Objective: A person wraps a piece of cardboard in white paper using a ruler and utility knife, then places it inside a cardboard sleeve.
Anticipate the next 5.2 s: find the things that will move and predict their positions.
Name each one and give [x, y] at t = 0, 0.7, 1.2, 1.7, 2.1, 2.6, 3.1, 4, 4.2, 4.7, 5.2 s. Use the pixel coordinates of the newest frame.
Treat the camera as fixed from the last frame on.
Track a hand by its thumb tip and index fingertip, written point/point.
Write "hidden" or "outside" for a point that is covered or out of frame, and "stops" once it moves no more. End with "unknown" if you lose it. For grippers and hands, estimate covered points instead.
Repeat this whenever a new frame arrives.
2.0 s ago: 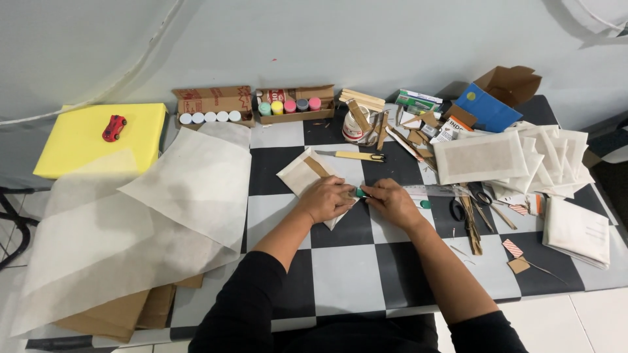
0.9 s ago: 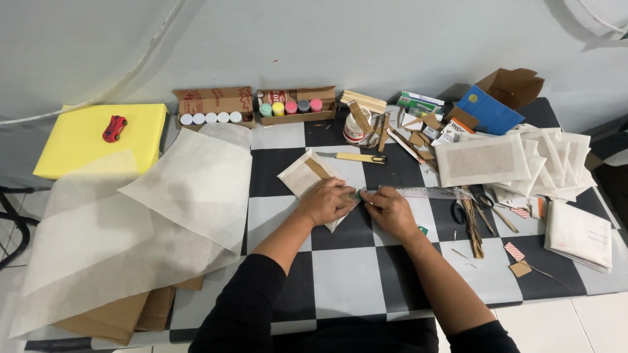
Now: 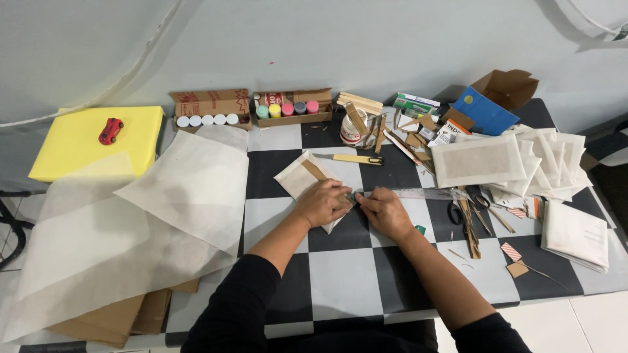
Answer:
cardboard piece wrapped in white paper: [311, 187] [312, 186] [312, 188] [311, 189] [300, 198] [299, 192] [300, 192] [307, 193] stops
green and metal stapler: [387, 213] [384, 212] [376, 222] [371, 208] [368, 213] [371, 215] [361, 219] [365, 217] [365, 215] [358, 226] [371, 229]
left hand: [348, 209]/[352, 206] [349, 208]/[350, 206] [349, 205]/[349, 202] [352, 209]/[357, 188] [323, 193]/[330, 181] [326, 208]/[322, 198] [334, 217]/[336, 208] [340, 194]/[328, 182] [341, 193]/[329, 187] [344, 194]/[337, 188] [347, 197]/[341, 191]
right hand: [360, 205]/[357, 201] [366, 199]/[363, 196] [362, 214]/[359, 200] [357, 205]/[360, 185] [352, 214]/[357, 191] [350, 205]/[360, 198] [340, 212]/[349, 212] [352, 205]/[361, 209] [351, 205]/[357, 207] [347, 222]/[353, 221] [350, 223]/[351, 208]

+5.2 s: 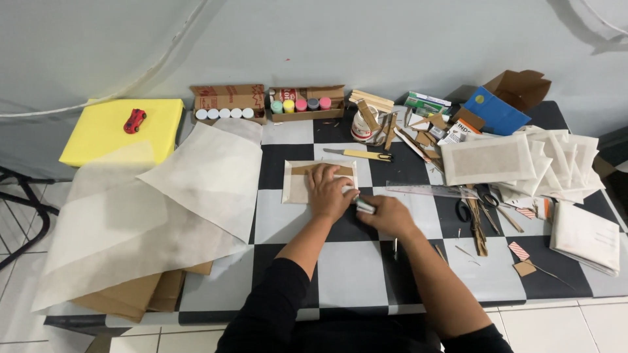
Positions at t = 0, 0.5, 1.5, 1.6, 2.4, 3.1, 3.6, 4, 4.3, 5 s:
green and metal stapler: [380, 222] [382, 210] [375, 212] [371, 214] [378, 221] [369, 213] [369, 212] [364, 228] [363, 232] [386, 202]
left hand: [356, 191]/[351, 185] [354, 188]/[351, 185] [348, 219]/[352, 206] [346, 219]/[349, 206] [346, 219]/[348, 202] [346, 221]/[347, 206] [346, 221]/[347, 207] [341, 221]/[351, 192] [343, 222]/[355, 199] [345, 197]/[350, 193]
right hand: [359, 215]/[360, 201] [371, 197]/[372, 187] [358, 201]/[366, 204] [356, 203]/[366, 206] [368, 211]/[375, 209] [354, 201]/[363, 204] [354, 199]/[365, 205] [352, 221]/[357, 217] [349, 226]/[351, 210] [374, 192]/[375, 182]

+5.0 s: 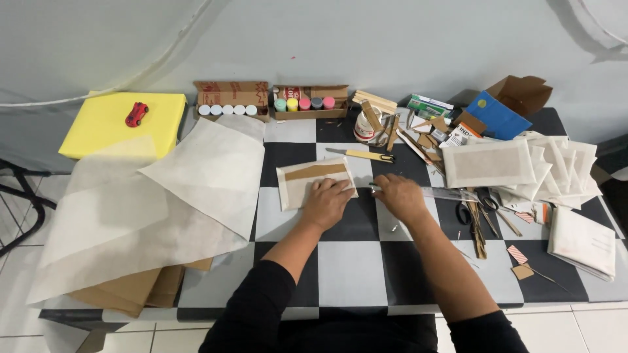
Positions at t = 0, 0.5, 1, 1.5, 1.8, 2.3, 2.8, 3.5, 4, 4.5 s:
cardboard piece wrapped in white paper: [316, 183] [313, 185] [314, 185] [315, 184] [315, 184] [317, 184] [321, 181] [330, 204] [332, 205] [332, 196]
green and metal stapler: [389, 203] [391, 199] [388, 203] [388, 203] [389, 201] [408, 186] [411, 180] stops
left hand: [348, 196]/[353, 192] [349, 195]/[353, 191] [349, 195]/[351, 194] [347, 198]/[347, 182] [348, 198]/[347, 181] [302, 191]/[302, 179] [299, 185]/[296, 175] [287, 199]/[304, 192] [319, 213]/[305, 184] [303, 191]/[293, 170]
right hand: [377, 193]/[378, 182] [363, 192]/[360, 179] [360, 196]/[357, 185] [359, 196]/[358, 190] [360, 194]/[356, 190] [383, 182]/[382, 166] [355, 188]/[359, 177] [370, 195]/[365, 185] [366, 198]/[365, 184] [375, 193]/[379, 185]

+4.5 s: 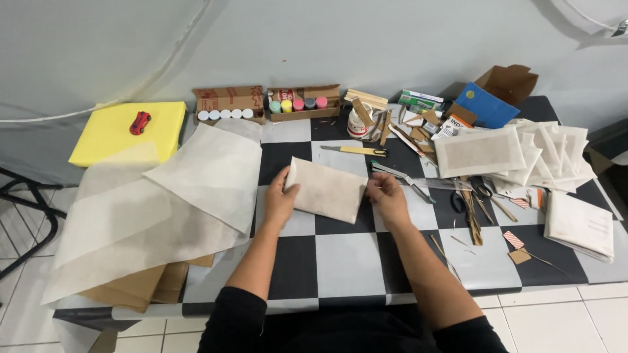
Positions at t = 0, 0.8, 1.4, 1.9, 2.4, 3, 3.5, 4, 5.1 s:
cardboard piece wrapped in white paper: [327, 190] [307, 181] [304, 177] stops
clear plastic ruler: [430, 183] [429, 183] [393, 205] [390, 213] [388, 211] [384, 217] [382, 218] [380, 216] [389, 199]
left hand: [298, 186]/[289, 167] [341, 204]/[343, 189] [340, 199]/[343, 190] [337, 201]/[343, 194] [338, 201]/[343, 194] [338, 199]/[343, 192] stops
right hand: [369, 185]/[372, 177] [400, 185]/[399, 176] [358, 190]/[354, 184] [354, 198]/[351, 190] [353, 197]/[350, 191] [355, 196]/[353, 190] [352, 196]/[351, 190] [350, 193]/[349, 190] [354, 183]/[351, 179]

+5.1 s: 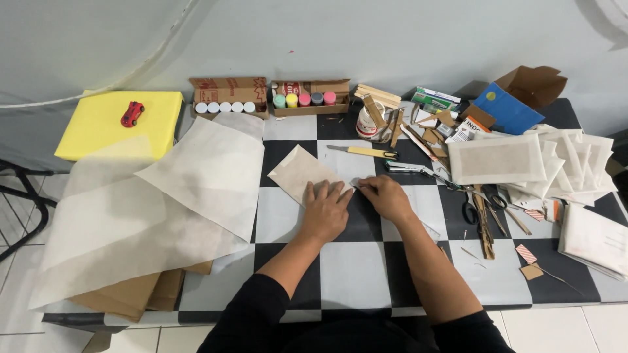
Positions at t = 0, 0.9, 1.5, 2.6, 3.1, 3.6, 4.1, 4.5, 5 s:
cardboard piece wrapped in white paper: [308, 178] [307, 178] [333, 185] [514, 157] [488, 158] [517, 159] [518, 167] stops
clear plastic ruler: [400, 210] [402, 213] [407, 208] [407, 208] [407, 208] [407, 208] [407, 208] [407, 208] [415, 203]
long translucent white paper sheet: [142, 230] [142, 230] [142, 230] [142, 230] [142, 230] [142, 230] [142, 230] [127, 242] [175, 234]
left hand: [344, 208]/[352, 192] [341, 205]/[346, 193] [303, 174]/[293, 162] [304, 174]/[303, 168] [305, 177]/[305, 170] [305, 179]/[306, 170] [316, 195]/[317, 188] [231, 200]/[186, 205] [312, 202]/[316, 193]
right hand: [362, 188]/[359, 183] [359, 196]/[353, 194] [358, 203]/[362, 190] [483, 193]/[494, 190] [491, 186]/[494, 188] [574, 193]/[589, 189] [438, 185]/[442, 178] [341, 198]/[341, 192] [377, 190]/[378, 184]

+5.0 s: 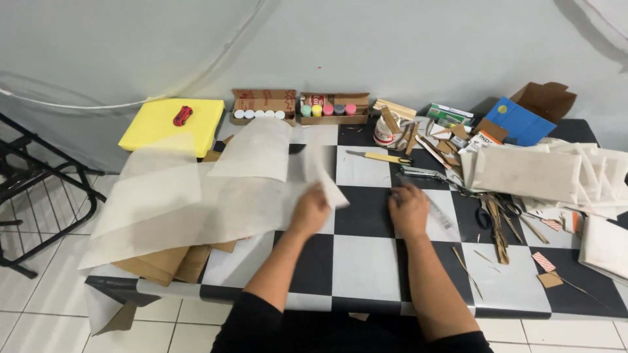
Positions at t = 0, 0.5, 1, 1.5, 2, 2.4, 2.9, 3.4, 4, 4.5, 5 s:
clear plastic ruler: [427, 204] [454, 208] [452, 206] [452, 206] [452, 206] [452, 206] [458, 209] [469, 213] [469, 213] hidden hidden
long translucent white paper sheet: [211, 208] [255, 205] [252, 206] [250, 209] [255, 208] [257, 211] [261, 216] [266, 216] [266, 215] [267, 215] [274, 216]
small white paper sheet: [253, 152] [253, 152] [253, 152] [277, 161] [218, 166] [249, 167] stops
left hand: [330, 200]/[334, 193] [331, 206]/[311, 183] [332, 219]/[319, 192] [256, 177]/[254, 170] [200, 175]/[167, 174] [332, 217]/[319, 191] [335, 215]/[322, 190] [334, 219]/[321, 193] [334, 218]/[321, 193] [335, 218]/[321, 193] [361, 222]/[347, 196]
right hand: [392, 196]/[393, 190] [428, 187]/[427, 184] [370, 210]/[378, 188] [369, 209]/[376, 187] [370, 209]/[379, 187] [387, 209]/[398, 188] [433, 203]/[433, 193] [416, 206]/[423, 191] [413, 208]/[421, 195] [417, 207]/[433, 195] [452, 187]/[448, 189]

